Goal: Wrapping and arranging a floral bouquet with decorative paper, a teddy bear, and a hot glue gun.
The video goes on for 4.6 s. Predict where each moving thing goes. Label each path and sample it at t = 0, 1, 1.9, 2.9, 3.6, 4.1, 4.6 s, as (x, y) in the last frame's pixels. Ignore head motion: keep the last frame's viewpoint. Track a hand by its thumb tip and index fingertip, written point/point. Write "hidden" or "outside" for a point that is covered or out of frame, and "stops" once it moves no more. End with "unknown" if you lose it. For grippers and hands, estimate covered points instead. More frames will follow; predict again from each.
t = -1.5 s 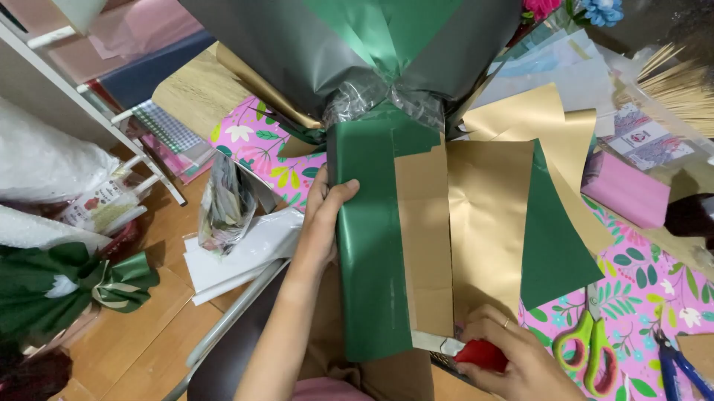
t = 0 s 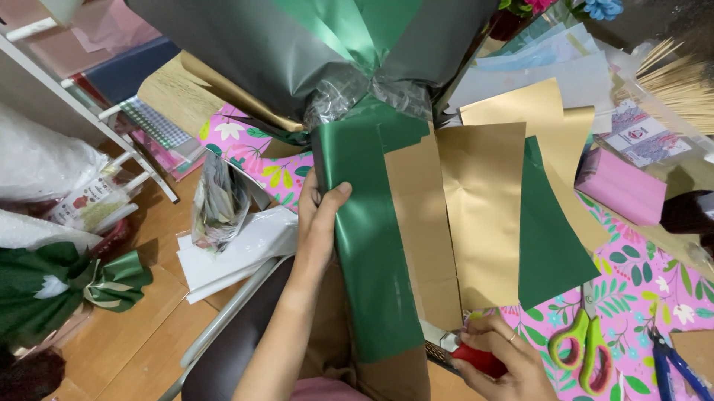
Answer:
teddy bear bouquet with cardboard handle: (368, 106) (374, 106) (366, 104) (362, 103) (351, 102) (315, 81) (301, 109)
large green and gold wrapping sheet: (368, 239) (372, 244) (361, 244) (360, 247) (352, 252) (376, 246) (429, 226)
red utility knife: (471, 354) (464, 364) (463, 354) (500, 353) (578, 348) (616, 318) (637, 343)
left hand: (345, 186)/(343, 164) (350, 191)/(348, 171) (344, 193)/(340, 165) (337, 195)/(334, 170) (327, 199)/(323, 165) (337, 212)/(314, 163) (391, 225)/(365, 185)
right hand: (454, 362)/(462, 345) (446, 366)/(462, 354) (447, 353)/(454, 332) (468, 345)/(470, 332) (559, 354)/(571, 324) (598, 304)/(602, 291) (515, 268)/(541, 236)

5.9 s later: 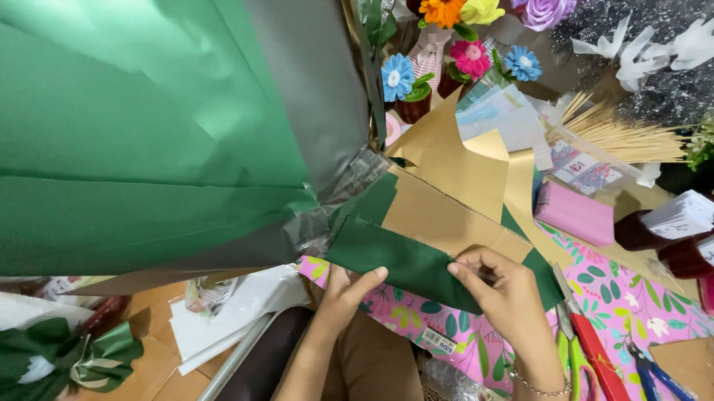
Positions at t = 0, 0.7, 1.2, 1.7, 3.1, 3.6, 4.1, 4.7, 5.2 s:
teddy bear bouquet with cardboard handle: (296, 178) (298, 183) (306, 184) (312, 183) (310, 169) (362, 132) (441, 86) (495, 89) (570, 96)
large green and gold wrapping sheet: (407, 265) (398, 261) (401, 261) (403, 264) (402, 282) (388, 287) (388, 274) (408, 283) (349, 233)
left hand: (381, 270)/(371, 239) (380, 267)/(371, 236) (385, 268)/(378, 239) (393, 276)/(382, 241) (370, 277)/(364, 243) (352, 242)/(351, 206) (376, 222)/(331, 170) (392, 226)/(384, 160) (259, 174)/(253, 167)
right hand: (452, 268)/(454, 272) (452, 278)/(453, 288) (458, 289)/(461, 301) (431, 269)/(435, 267) (478, 244)/(463, 225) (443, 249)/(446, 196) (453, 223)/(476, 189) (490, 237)/(504, 196) (547, 240)/(572, 196)

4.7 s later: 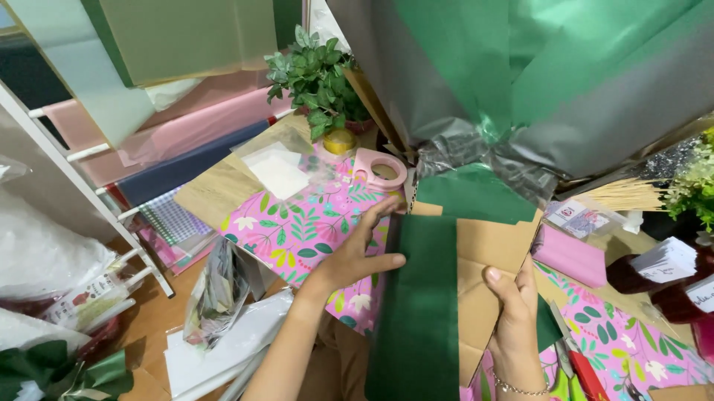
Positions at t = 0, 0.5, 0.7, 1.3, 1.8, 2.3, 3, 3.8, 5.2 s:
teddy bear bouquet with cardboard handle: (491, 145) (554, 153) (562, 155) (554, 158) (558, 150) (545, 150) (527, 149) (344, 174) (350, 226)
large green and gold wrapping sheet: (418, 306) (370, 260) (297, 212) (242, 169) (228, 75) (263, 188) (225, 176) stops
left hand: (402, 257)/(396, 200) (285, 207)/(280, 200) (155, 179)/(152, 186) (176, 185)/(174, 179) (215, 93)/(223, 83) (170, 194)/(173, 190) (204, 222)/(174, 205) (410, 288)/(378, 237) (381, 386)/(378, 382)
right hand: (490, 271)/(501, 235) (541, 275)/(561, 237) (557, 275)/(575, 242) (548, 274)/(571, 245) (560, 280)/(582, 264) (547, 277)/(572, 250) (532, 272)/(565, 248) (410, 282)/(431, 252) (532, 350)/(531, 326)

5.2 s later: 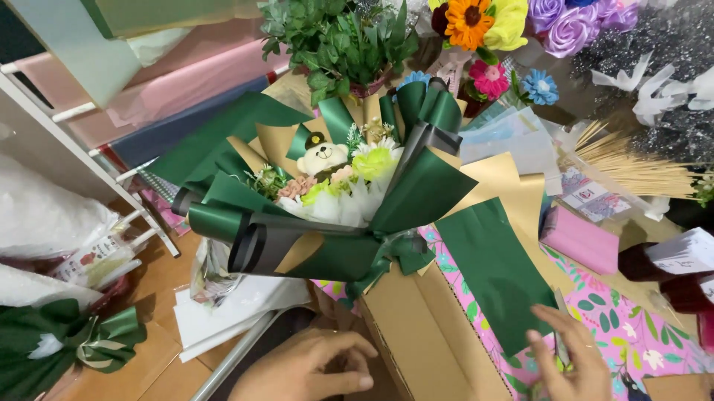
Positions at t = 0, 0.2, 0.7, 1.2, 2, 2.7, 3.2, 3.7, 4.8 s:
teddy bear bouquet with cardboard handle: (346, 212) (346, 212) (353, 201) (382, 193) (351, 199) (337, 208) (340, 210) (341, 210) (350, 219)
red utility knife: (563, 314) (578, 346) (589, 319) (496, 296) (490, 313) stops
blue-handled cutting pliers: hidden hidden hidden (673, 369) (632, 368) (408, 251) (423, 253) (419, 258) (408, 276)
left hand: (374, 377)/(372, 367) (409, 351)/(404, 327) (413, 304)/(382, 258) (452, 315)/(458, 312) (385, 295)/(378, 264) (401, 297)/(379, 255) (409, 301)/(383, 254) (407, 300)/(381, 256) (391, 309)/(384, 264)
right hand: (531, 338)/(533, 313) (564, 355)/(590, 340) (593, 326)/(580, 308) (490, 302)/(489, 295) (628, 396)/(631, 366) (408, 256)/(391, 256) (417, 249)/(415, 274) (412, 251)/(404, 270) (412, 290)/(406, 279)

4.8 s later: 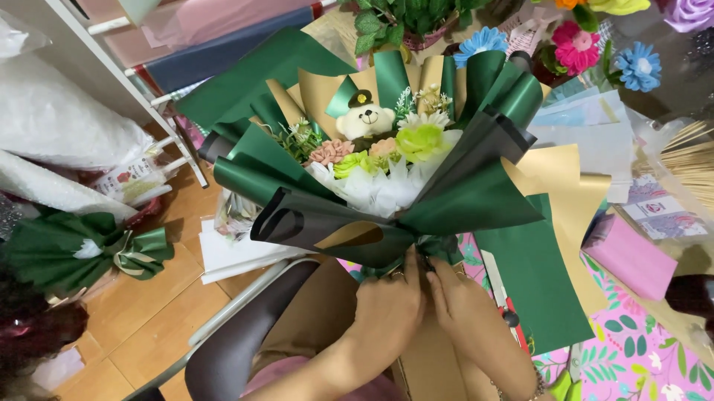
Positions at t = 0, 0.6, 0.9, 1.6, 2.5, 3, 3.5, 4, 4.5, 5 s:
teddy bear bouquet with cardboard handle: (382, 195) (391, 200) (394, 203) (390, 197) (385, 195) (388, 192) (395, 191) (392, 199) (400, 195) (396, 200)
blue-handled cutting pliers: (433, 267) (434, 275) (436, 280) (597, 345) (609, 363) stops
folded green and gold paper cone: (366, 242) (366, 242) (366, 242) (366, 242) (366, 242) (350, 255) (350, 250) (320, 265) (320, 268) (308, 255)
left hand: (406, 290)/(408, 245) (415, 292)/(415, 254) (417, 295)/(417, 260) (421, 286)/(414, 246) (415, 300)/(416, 260) (415, 297)/(414, 284) (367, 306)/(369, 285) (343, 281)/(357, 276) (346, 287)/(347, 261) (324, 285)/(325, 281)
right hand: (433, 277)/(428, 264) (437, 291)/(432, 274) (437, 296)/(432, 284) (589, 346)/(599, 336) (423, 261)/(426, 251) (430, 275)/(437, 280) (414, 267)/(416, 244) (359, 323)/(361, 293) (388, 341)/(423, 289) (401, 344)/(421, 293)

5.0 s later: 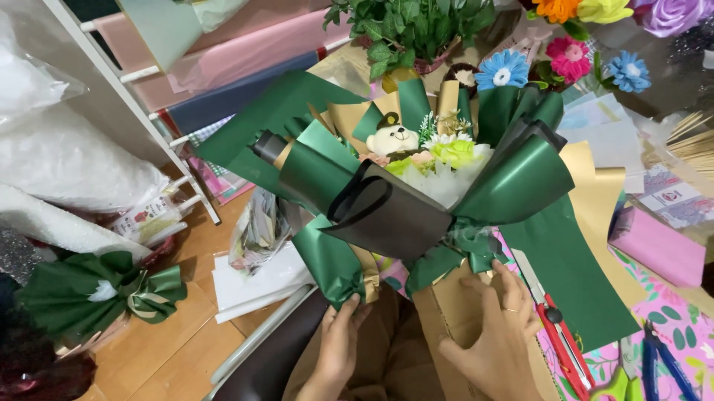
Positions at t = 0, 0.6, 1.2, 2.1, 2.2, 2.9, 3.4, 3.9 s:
folded green and gold paper cone: (337, 265) (419, 326) (599, 269) (558, 284) (561, 291) (608, 304) (626, 292) (698, 284)
clear tape scrap: hidden hidden hidden (619, 336) (623, 345) outside outside outside
left hand: (354, 295)/(355, 291) (421, 364)/(422, 352) (611, 380)/(561, 355) (577, 315)/(555, 286) (586, 323)/(556, 290) (595, 332)/(570, 318) (621, 288)/(614, 271) (688, 335)/(700, 275)
right hand: (446, 342)/(459, 288) (450, 390)/(471, 294) (583, 346)/(572, 337) (608, 368)/(607, 376) (623, 373)/(622, 378) outside outside outside

